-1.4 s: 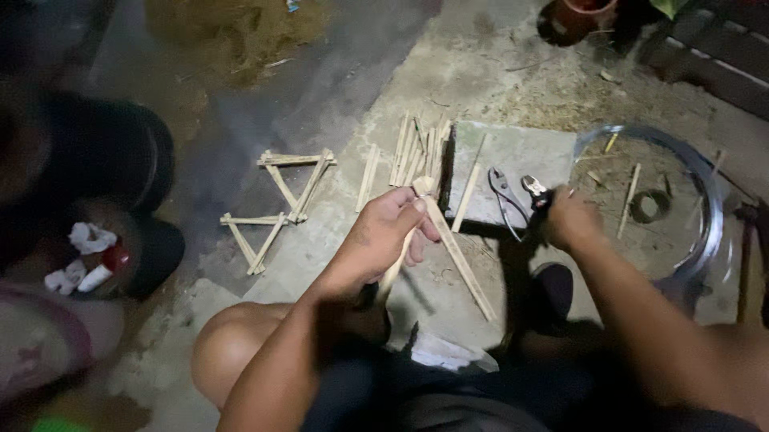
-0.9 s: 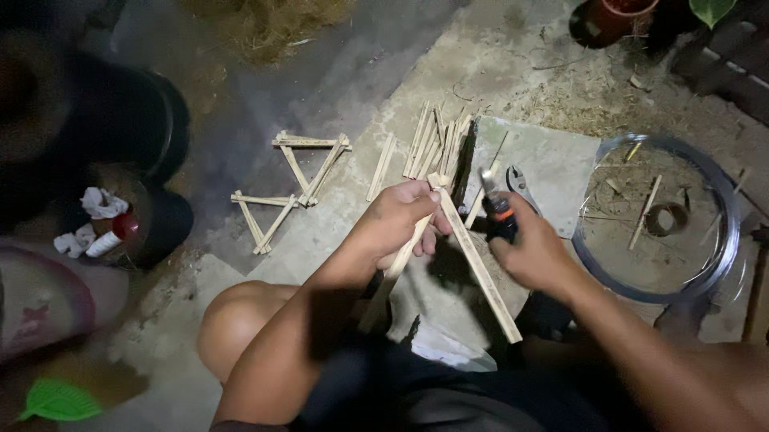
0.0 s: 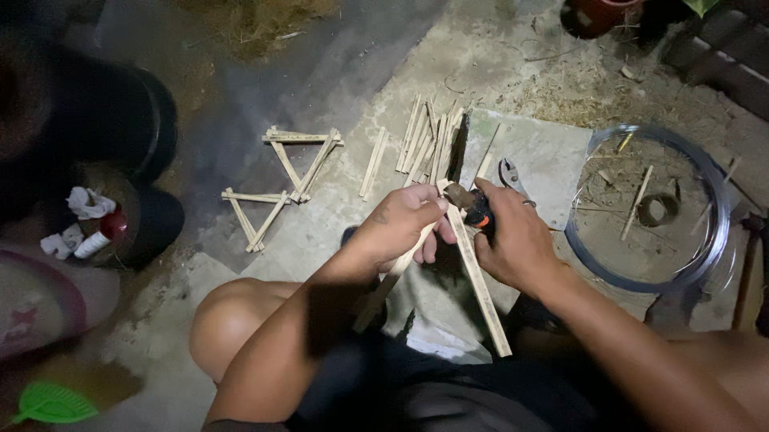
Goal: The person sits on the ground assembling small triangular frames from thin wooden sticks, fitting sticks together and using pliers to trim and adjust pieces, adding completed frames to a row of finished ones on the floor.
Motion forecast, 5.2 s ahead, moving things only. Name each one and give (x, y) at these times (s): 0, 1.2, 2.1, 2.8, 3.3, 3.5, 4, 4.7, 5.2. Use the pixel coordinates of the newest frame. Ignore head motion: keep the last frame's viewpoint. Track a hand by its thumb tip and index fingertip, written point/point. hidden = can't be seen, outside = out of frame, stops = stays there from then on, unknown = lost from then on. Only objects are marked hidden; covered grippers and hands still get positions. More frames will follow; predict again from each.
black and orange cutting pliers: (473, 208) (473, 212) (480, 206) (499, 205) (513, 195) (496, 204) (546, 189) (495, 205) (494, 209)
left hand: (443, 203)/(450, 215) (441, 205)/(446, 218) (439, 204)/(445, 215) (442, 207)/(446, 220) (445, 208)/(445, 225) (443, 213)/(444, 227) stops
right hand: (482, 232)/(481, 179) (481, 238)/(478, 185) (492, 219)/(495, 178) (499, 229)/(511, 180) (510, 220)/(525, 171) (512, 223)/(523, 170) (518, 216)/(533, 162) (511, 228)/(517, 170) (509, 234)/(505, 175)

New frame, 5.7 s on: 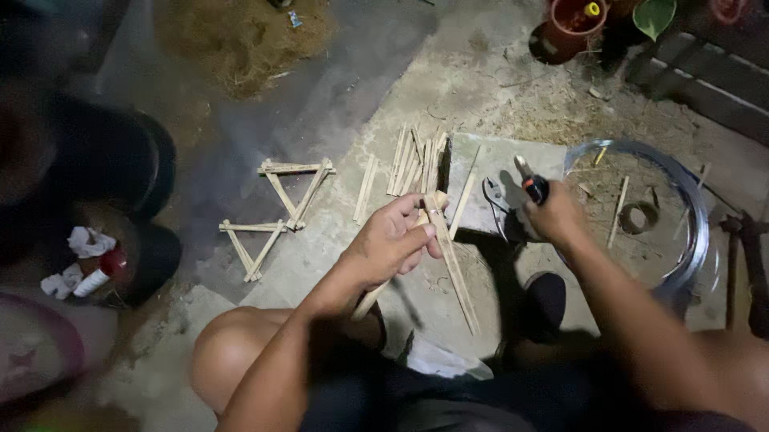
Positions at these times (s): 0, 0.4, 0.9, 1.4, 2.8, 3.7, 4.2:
black and orange cutting pliers: (535, 187) (524, 200) (527, 206) stops
V-shaped pair of joined wooden sticks: (430, 250) (416, 237) (409, 228) (413, 226) (419, 221) (380, 195) (402, 199)
left hand: (431, 230)/(443, 207) (428, 214)/(431, 218) (413, 191)/(424, 203) (414, 187)/(422, 194) (385, 184)/(404, 172) (359, 189)/(369, 190) (385, 190)/(393, 178)
right hand: (513, 194)/(536, 178) (499, 202)/(532, 184) (454, 228)/(441, 235) (459, 246)/(448, 245) (471, 233)/(462, 228) (452, 217)/(463, 239) (440, 226)/(437, 233)

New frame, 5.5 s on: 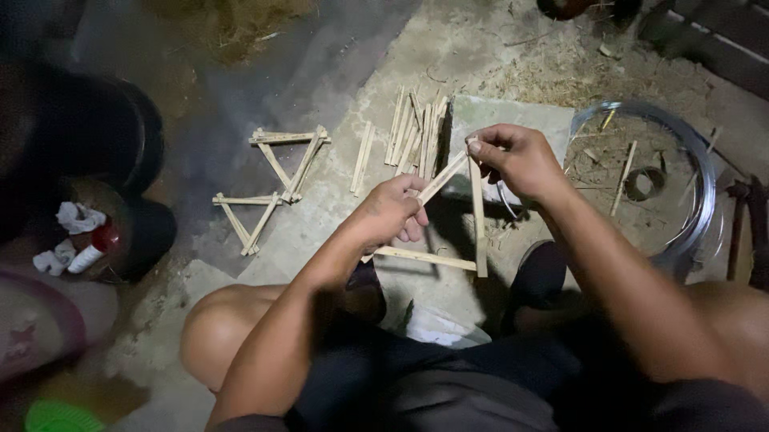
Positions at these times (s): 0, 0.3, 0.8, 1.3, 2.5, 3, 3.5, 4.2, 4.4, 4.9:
V-shaped pair of joined wooden sticks: (416, 229) (419, 234) (399, 230) (378, 218) (372, 216) (373, 216) (373, 217) (373, 228) stops
single flat wooden stick: (478, 211) (475, 221) (446, 209) (420, 176) (405, 171) (407, 173) (408, 175) (412, 179) stops
left hand: (419, 204)/(436, 190) (425, 201)/(437, 195) (426, 169)/(423, 175) (393, 140)/(394, 147) (368, 127)/(376, 150) (372, 127)/(381, 148) (375, 128)/(382, 146) (381, 134)/(390, 150) (384, 138)/(390, 156) (387, 139)/(389, 157)
right hand: (462, 140)/(461, 141) (455, 147)/(452, 144) (458, 160)/(449, 149) (448, 212)/(435, 208) (449, 236)/(441, 224) (450, 230)/(443, 222) (449, 230)/(440, 227) (455, 235)/(452, 240) (455, 237)/(451, 241) (455, 241)/(443, 239)

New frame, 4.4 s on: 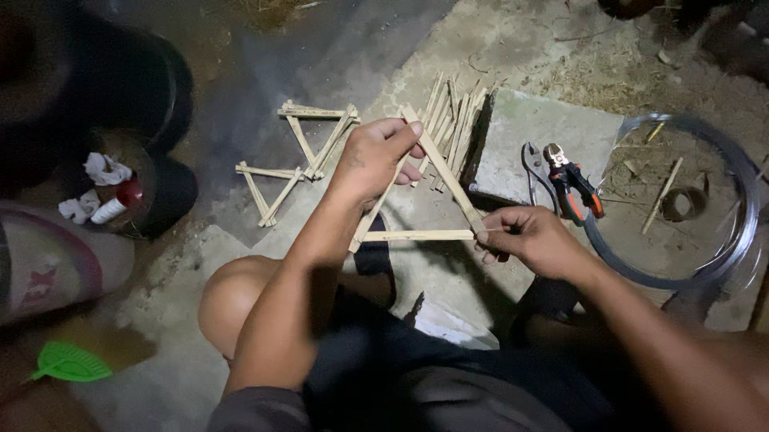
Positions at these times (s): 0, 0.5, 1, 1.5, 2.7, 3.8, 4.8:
V-shaped pair of joined wooden sticks: (395, 214) (395, 214) (395, 214) (388, 217) (389, 213) (371, 201) (375, 222)
single flat wooden stick: (443, 172) (444, 175) (444, 174) (437, 180) (428, 177) (403, 177) (409, 216)
left hand: (418, 125)/(421, 145) (422, 126)/(421, 146) (423, 123)/(420, 150) (416, 132)/(410, 155) (404, 132)/(405, 156) (377, 129)/(371, 161) (394, 180)/(383, 196)
right hand: (477, 235)/(471, 239) (476, 239)/(464, 236) (477, 239)/(467, 238) (469, 245)/(460, 239) (470, 244)/(458, 233) outside (593, 171)/(583, 160)

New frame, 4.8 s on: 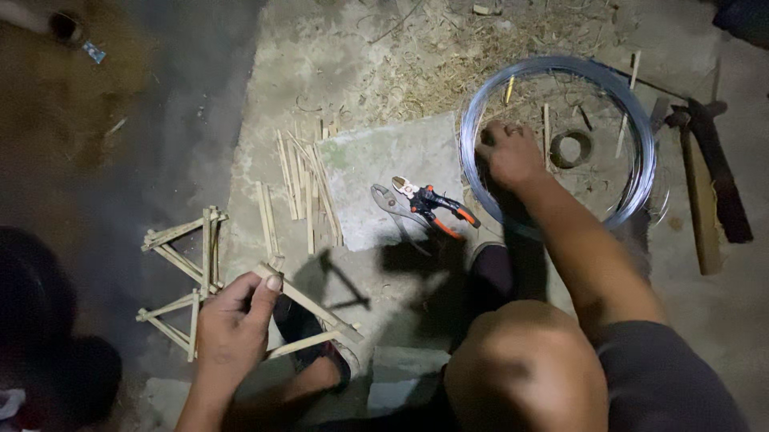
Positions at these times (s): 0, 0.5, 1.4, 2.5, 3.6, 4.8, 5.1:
V-shaped pair of joined wooden sticks: (275, 334) (287, 337) (358, 332) (354, 373) (330, 355) (330, 367) (330, 367)
single flat wooden stick: (310, 304) (321, 309) (419, 286) (402, 370) (373, 332) (372, 346) (367, 344)
short piece of thin wire: hidden hidden (411, 213) (373, 339) (383, 275) (366, 270) (371, 268)
left hand: (273, 282)/(274, 299) (287, 281)/(293, 291) (357, 267)/(374, 252) (391, 346)/(394, 327) (344, 289)/(352, 293) (344, 294)/(351, 305) (347, 298)/(354, 289)
right hand: (480, 151)/(467, 142) (518, 146)/(510, 133) (437, 257)/(423, 248) (423, 269)/(398, 294) (408, 195)/(397, 207) (375, 276)/(392, 285) (381, 272)/(397, 285)

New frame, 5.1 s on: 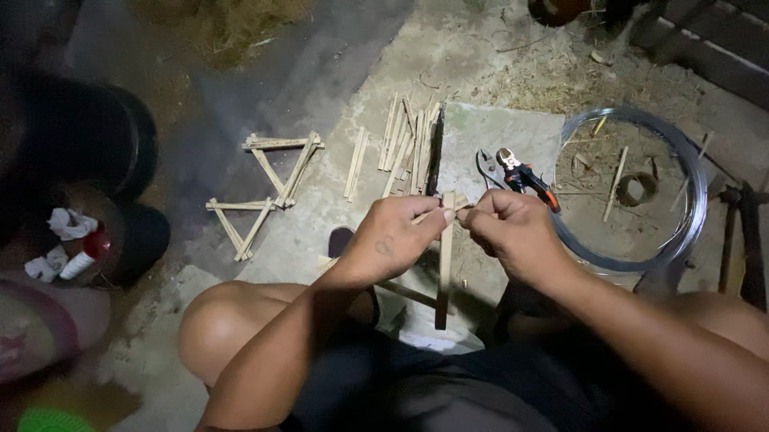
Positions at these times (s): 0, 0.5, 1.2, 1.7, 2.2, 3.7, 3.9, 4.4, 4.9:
V-shaped pair of joined wooden sticks: (406, 271) (413, 281) (406, 277) (416, 285) (416, 294) (413, 300) (401, 290) (398, 282) (407, 307)
single flat wooden stick: (445, 262) (446, 278) (442, 288) (449, 279) (441, 291) (442, 297) (437, 298) (428, 288) (429, 299)
short piece of thin wire: (459, 210) (462, 219) (465, 222) (468, 224) (462, 222) (467, 224) (464, 237) (459, 225) (463, 231)
left hand: (448, 214)/(445, 217) (450, 223)/(440, 241) (458, 239)/(455, 245) (459, 226)/(448, 241) (454, 228)/(450, 246) (462, 248)/(459, 251) (468, 262)/(459, 262) (459, 235)/(453, 236) (458, 238)/(457, 245)
right hand: (466, 216)/(476, 231) (471, 227)/(469, 231) (485, 241)/(473, 223) (487, 236)/(475, 224) (485, 253)/(463, 229) (478, 225)/(470, 221) (472, 230)/(464, 223) (480, 237)/(470, 224) (484, 235)/(473, 227)

